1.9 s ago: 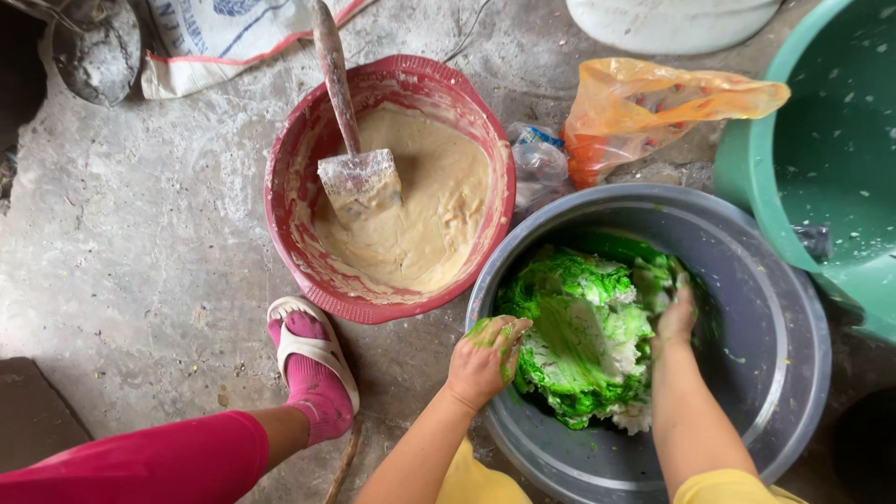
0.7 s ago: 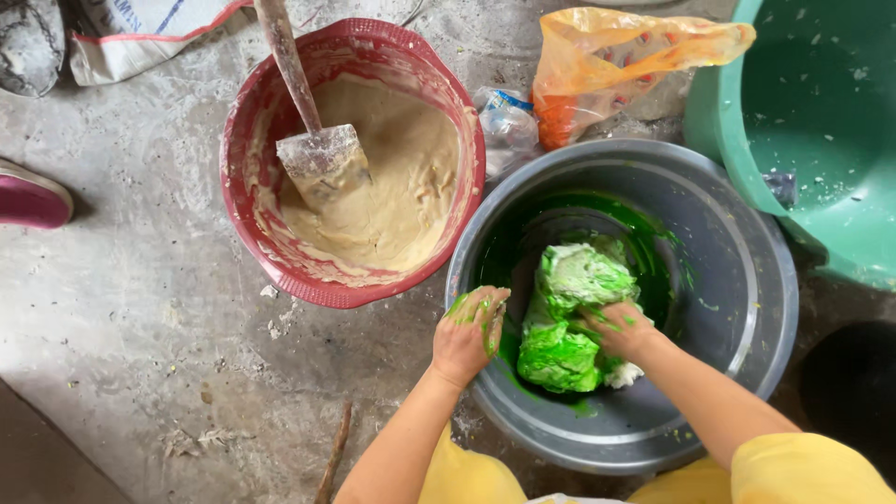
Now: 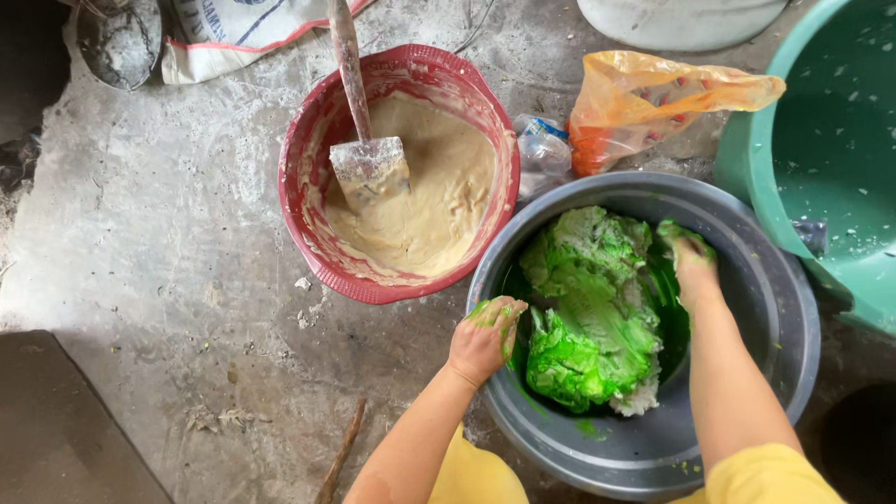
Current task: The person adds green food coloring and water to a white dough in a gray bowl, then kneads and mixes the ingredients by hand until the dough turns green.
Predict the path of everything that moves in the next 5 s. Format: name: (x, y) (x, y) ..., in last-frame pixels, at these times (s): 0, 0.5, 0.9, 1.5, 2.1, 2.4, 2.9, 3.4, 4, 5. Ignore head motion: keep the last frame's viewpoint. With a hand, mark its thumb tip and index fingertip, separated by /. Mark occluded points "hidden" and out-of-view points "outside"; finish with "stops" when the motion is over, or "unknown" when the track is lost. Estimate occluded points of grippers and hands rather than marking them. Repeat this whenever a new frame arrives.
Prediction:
green and white dough: (591, 308) (586, 332) (622, 349) (614, 333) (619, 320) (617, 323) (590, 313) (589, 306) (575, 304) (567, 322)
gray plastic bowl: (644, 336) (650, 326) (638, 321) (642, 330) (630, 327) (634, 329) (634, 320) (646, 323) (627, 322) (647, 319)
left hand: (513, 324)/(523, 303) (516, 314)/(520, 298) (519, 306)/(524, 285) (516, 316)/(523, 297) (511, 308)/(525, 285) (509, 316)/(518, 297) (508, 308)/(512, 291) (513, 320)/(520, 300) (506, 305)/(511, 286) (509, 310)/(511, 296)
right hand: (666, 227)/(658, 227) (509, 309)/(508, 285) (633, 437)/(626, 387) (593, 283)/(589, 255) (708, 370)/(684, 351) (730, 322)/(693, 299) (574, 321)/(598, 274) (529, 303)/(528, 281) (701, 343)/(689, 334) (511, 228)/(504, 230)

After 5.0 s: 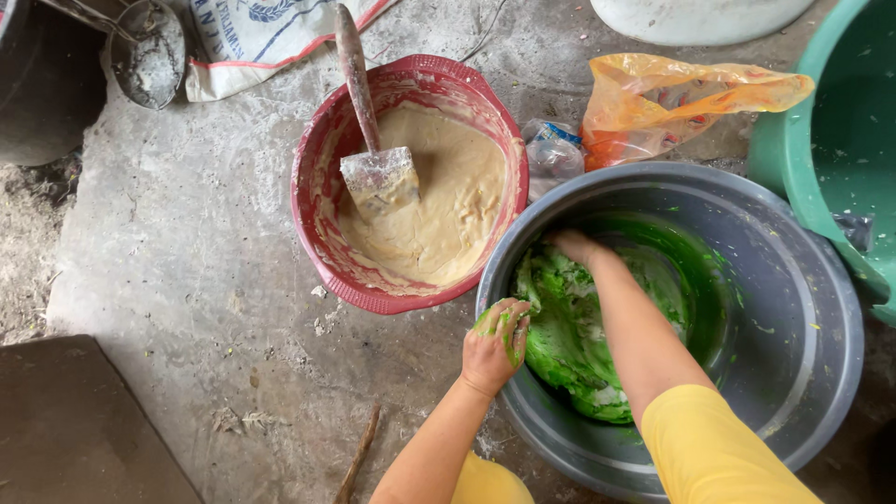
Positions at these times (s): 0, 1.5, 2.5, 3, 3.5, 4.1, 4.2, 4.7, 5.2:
green and white dough: (588, 329) (592, 309) (592, 309) (604, 312) (587, 287) (589, 325) (592, 327) (615, 334) (635, 331)
gray plastic bowl: (669, 330) (657, 284) (671, 353) (656, 325) stops
left hand: (524, 320)/(525, 305) (557, 260)/(530, 219) (546, 263)/(496, 227) (596, 317)/(549, 241) (559, 344)/(542, 268) (553, 290)/(554, 285) (556, 290)/(557, 293) (579, 284)/(581, 288) (592, 275)/(593, 278)
right hand: (528, 233)/(521, 235) (669, 296)/(657, 247) (747, 235)/(725, 212) (732, 262)/(710, 239) (555, 367)/(607, 291) (595, 338)/(609, 285) (594, 336)/(612, 290) (635, 319)/(629, 275) (630, 299)/(648, 275)

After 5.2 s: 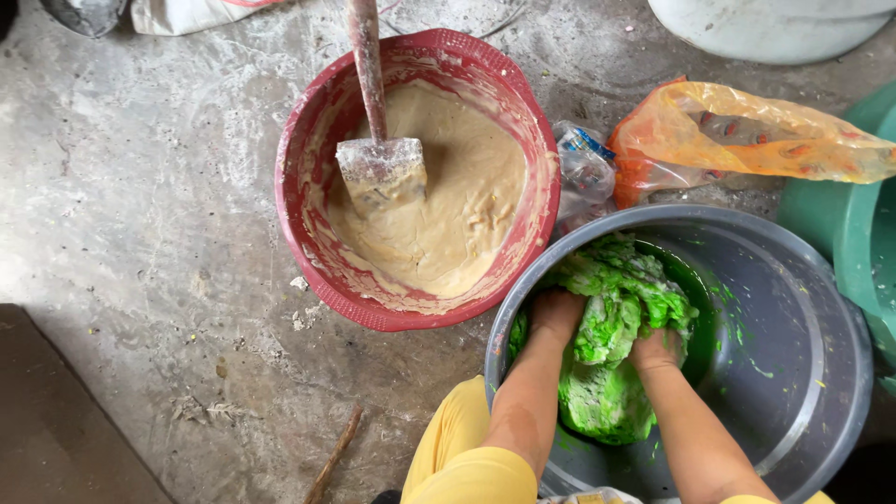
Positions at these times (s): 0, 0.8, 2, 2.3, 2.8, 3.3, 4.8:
green and white dough: (616, 336) (580, 304) (582, 344) (573, 331) (575, 341) (589, 325) (572, 351)
left hand: (586, 282)/(585, 283) (543, 311)/(491, 294) (561, 373)/(557, 344) (582, 391)/(593, 366) (566, 306)/(563, 305) (572, 297)/(554, 244) (599, 353)/(598, 348)
right hand: (620, 310)/(639, 286) (625, 301)/(640, 264) (611, 364)/(606, 316) (606, 382)/(599, 350) (583, 306)/(581, 274) (630, 320)/(632, 257) (636, 333)/(639, 325)

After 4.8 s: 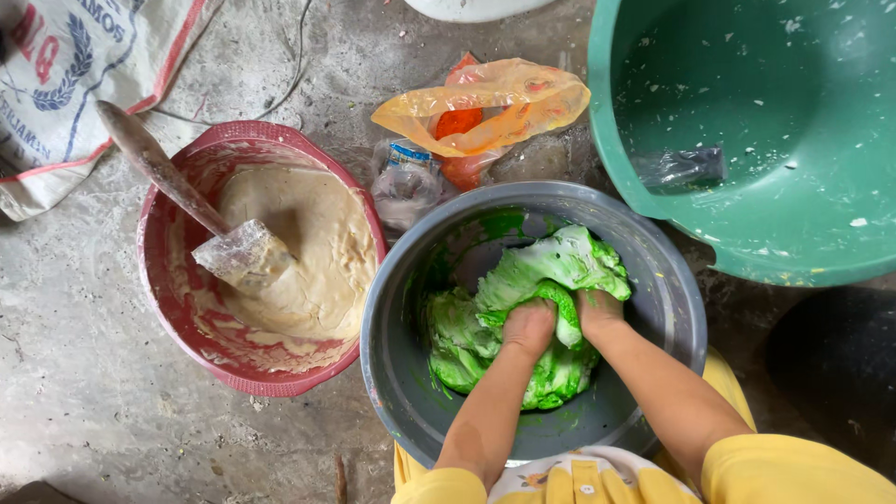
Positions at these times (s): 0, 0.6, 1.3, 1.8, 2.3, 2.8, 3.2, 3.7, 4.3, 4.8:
green and white dough: (532, 315) (529, 301) stops
left hand: (548, 310)/(547, 305) (489, 317)/(426, 333) (461, 249)/(440, 220) (545, 386)/(542, 362) (543, 307)/(546, 304) (458, 303)/(432, 298) (454, 257)/(433, 247) (481, 214)/(482, 207) (541, 345)/(544, 344) (528, 345)/(523, 297)
right hand: (569, 279)/(572, 269) (572, 267)/(593, 211) (477, 242)/(469, 197) (570, 366)/(541, 315) (560, 286)/(562, 284) (601, 266)/(626, 237) (563, 221)/(571, 194) (524, 247)/(515, 194) (556, 333)/(556, 323) (543, 333)/(545, 283)

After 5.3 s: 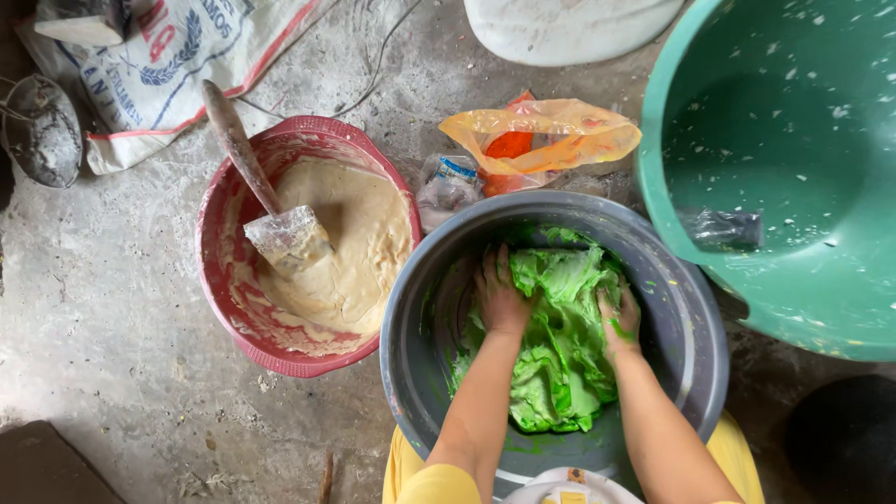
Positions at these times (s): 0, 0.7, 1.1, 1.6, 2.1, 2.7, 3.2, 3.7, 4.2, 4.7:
green and white dough: (557, 336) (538, 345) (546, 347) (547, 334) (550, 330) (560, 338) (553, 357) (551, 361) (557, 342) (550, 346)
left hand: (542, 289)/(501, 240) (503, 333)/(507, 289) (549, 413)/(548, 405) (564, 359)/(563, 355) (442, 290)/(427, 284) (562, 245)/(547, 246) (536, 396)/(500, 323) (555, 373)/(560, 346) (536, 350)/(528, 325) (540, 274)/(523, 247)
right hand: (595, 271)/(612, 251) (554, 349)/(551, 296) (559, 380)/(573, 384) (572, 331)/(576, 304) (635, 329)/(621, 320) (595, 257)/(595, 257) (569, 363)/(566, 325) (562, 380)/(563, 378) (558, 371)/(591, 317) (602, 278)/(605, 266)

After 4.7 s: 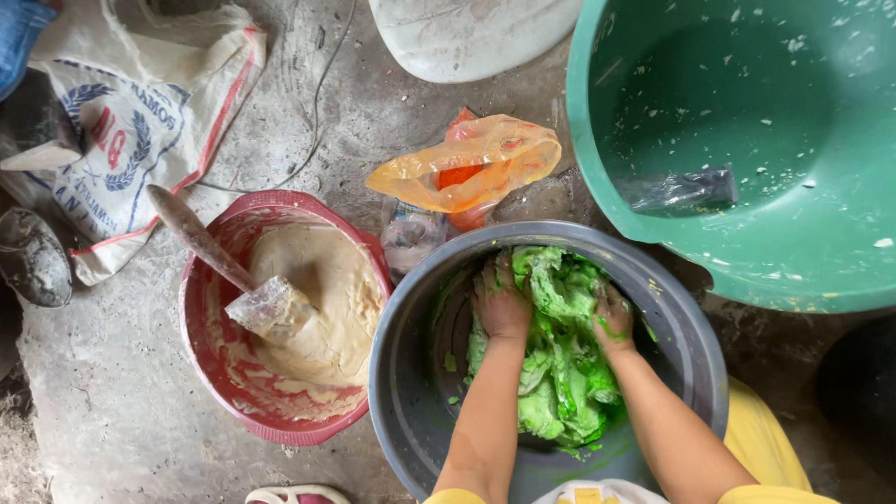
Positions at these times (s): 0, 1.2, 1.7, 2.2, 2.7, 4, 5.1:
green and white dough: (554, 344) (555, 348) (558, 346) (549, 340) (532, 344) (554, 335) (541, 340)
left hand: (528, 274)/(505, 251) (538, 354)/(541, 361) (539, 341)/(480, 314) (511, 305)/(477, 268) (493, 343)/(474, 304) (500, 362)/(472, 393) (459, 292)/(456, 260)
right hand: (589, 265)/(589, 252) (550, 347)/(543, 329) (632, 322)/(638, 309) (553, 265)/(557, 256) (509, 327)/(507, 273) (634, 329)/(637, 317) (530, 266)/(525, 230)

